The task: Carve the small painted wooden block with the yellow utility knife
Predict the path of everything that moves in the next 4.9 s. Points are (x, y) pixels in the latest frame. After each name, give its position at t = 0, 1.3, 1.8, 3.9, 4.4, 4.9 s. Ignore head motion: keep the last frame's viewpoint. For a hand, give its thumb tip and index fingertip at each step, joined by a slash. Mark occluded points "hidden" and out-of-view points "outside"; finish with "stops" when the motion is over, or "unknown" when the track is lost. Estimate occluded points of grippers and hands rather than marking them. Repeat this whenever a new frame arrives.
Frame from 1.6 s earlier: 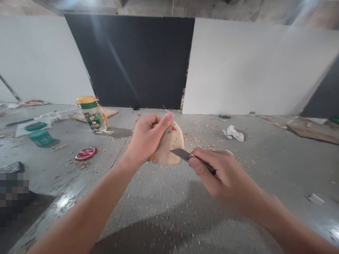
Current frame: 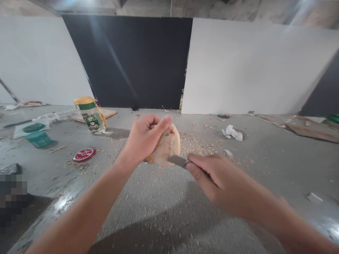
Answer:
small painted wooden block: (167, 147) (162, 144) (170, 151) (164, 152) (171, 157) (168, 158)
yellow utility knife: (193, 167) (192, 184) (194, 169) (199, 183) (190, 172) (201, 182)
left hand: (168, 117)/(160, 134) (167, 107)/(160, 133) (173, 116)/(167, 137) (168, 125)/(166, 141) (172, 129)/(170, 147) (171, 127)/(167, 144)
right hand: (187, 170)/(202, 185) (187, 185)/(202, 197) (186, 170)/(204, 183) (192, 185)/(212, 198) (182, 174)/(197, 188) (194, 185)/(216, 198)

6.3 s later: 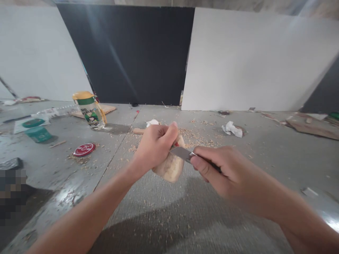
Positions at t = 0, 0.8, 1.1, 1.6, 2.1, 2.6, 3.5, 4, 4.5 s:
small painted wooden block: (171, 162) (166, 152) (167, 155) (167, 155) (167, 153) (168, 156) (164, 153) (165, 156) (158, 146)
yellow utility knife: (197, 159) (194, 166) (190, 161) (194, 164) (204, 164) (190, 165) (196, 158) (191, 161) (194, 184)
left hand: (176, 124)/(170, 148) (168, 118)/(159, 139) (170, 119)/(158, 140) (173, 122)/(160, 141) (168, 119)/(158, 140) (173, 122)/(166, 147) (169, 118)/(157, 139) (172, 120)/(161, 144) (158, 111)/(147, 130)
right hand: (190, 161)/(209, 177) (188, 168)/(204, 185) (184, 161)/(203, 176) (189, 166)/(206, 183) (198, 166)/(216, 183) (185, 164)/(201, 183) (188, 161)/(208, 178) (185, 162)/(202, 178) (187, 186)/(204, 195)

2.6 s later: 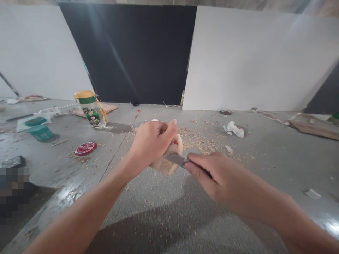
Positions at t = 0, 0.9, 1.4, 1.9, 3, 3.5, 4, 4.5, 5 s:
small painted wooden block: (169, 156) (165, 153) (166, 156) (159, 145) (166, 148) (164, 150) (165, 152) (177, 152) (164, 155)
yellow utility knife: (191, 164) (197, 158) (193, 161) (195, 184) (192, 162) (194, 157) (224, 132) (200, 145) (198, 160)
left hand: (174, 122)/(167, 147) (170, 117)/(158, 138) (173, 119)/(162, 143) (159, 110)/(148, 130) (167, 117)/(159, 139) (166, 116)/(154, 134) (167, 117)/(155, 135) (179, 125)/(172, 143) (169, 156)/(167, 151)
right hand: (186, 164)/(202, 183) (189, 161)/(210, 178) (186, 162)/(204, 178) (188, 185)/(205, 195) (187, 166)/(189, 164) (190, 161)/(190, 156) (213, 133)/(215, 136) (185, 150)/(195, 158) (186, 153)/(182, 145)

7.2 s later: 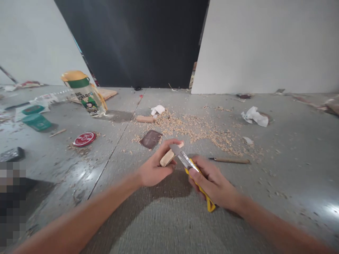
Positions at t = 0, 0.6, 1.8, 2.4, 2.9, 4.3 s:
small painted wooden block: (169, 155) (170, 157) (169, 159) (166, 157) (166, 159) (174, 160)
yellow utility knife: (192, 172) (191, 175) (188, 175) (190, 170) (188, 176) (180, 220)
left hand: (176, 168)/(182, 145) (175, 165)/(185, 146) (171, 175)/(184, 148) (167, 171)/(181, 146) (165, 173)/(182, 148) (176, 176)/(187, 148)
right hand: (189, 168)/(188, 175) (186, 173)/(191, 183) (185, 175)/(181, 177) (185, 174)/(187, 180) (183, 175)/(186, 184) (191, 220)/(160, 184)

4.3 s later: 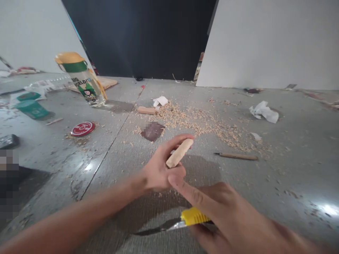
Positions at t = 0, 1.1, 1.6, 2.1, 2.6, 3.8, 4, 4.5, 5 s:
small painted wooden block: (180, 153) (184, 155) (174, 150) (165, 165) (165, 171) (165, 172) (162, 170) (163, 169) (162, 172)
yellow utility knife: (186, 219) (204, 241) (208, 151) (193, 170) (191, 174) (187, 179) (189, 193) (189, 173) (188, 181)
left hand: (182, 171)/(194, 141) (187, 177)/(203, 142) (188, 179)/(176, 140) (171, 136)/(170, 155) (176, 142)/(171, 162) (177, 142)/(172, 161) (175, 142)/(170, 161) (176, 141)/(171, 160) (176, 143)/(169, 163)
right hand: (197, 218)/(164, 179) (196, 238)/(177, 187) (209, 153)/(215, 166) (194, 170)/(211, 181) (193, 173)/(206, 184) (188, 177)/(203, 193) (190, 187)/(205, 197) (190, 172)/(203, 186) (189, 181)/(202, 192)

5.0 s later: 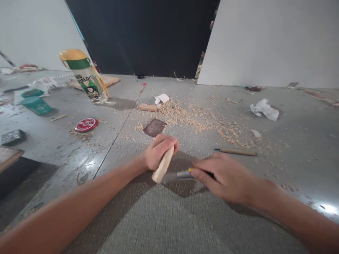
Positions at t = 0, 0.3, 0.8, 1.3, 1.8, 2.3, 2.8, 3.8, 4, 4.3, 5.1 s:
small painted wooden block: (164, 164) (163, 162) (167, 162) (165, 163) (166, 162) (169, 161) (170, 164) stops
yellow utility knife: (189, 174) (191, 169) (186, 168) (189, 181) (186, 172) (190, 168) (195, 180) (205, 181) (211, 190) (200, 178) (206, 181)
right hand: (190, 173)/(202, 184) (192, 168)/(208, 183) (186, 167)/(197, 181) (189, 179)/(204, 191) (186, 171)/(197, 186) (191, 168)/(203, 179) (197, 183)/(217, 199) (216, 189)/(192, 174) (225, 193)/(199, 178) (212, 183)/(189, 166) (220, 184)/(193, 168)

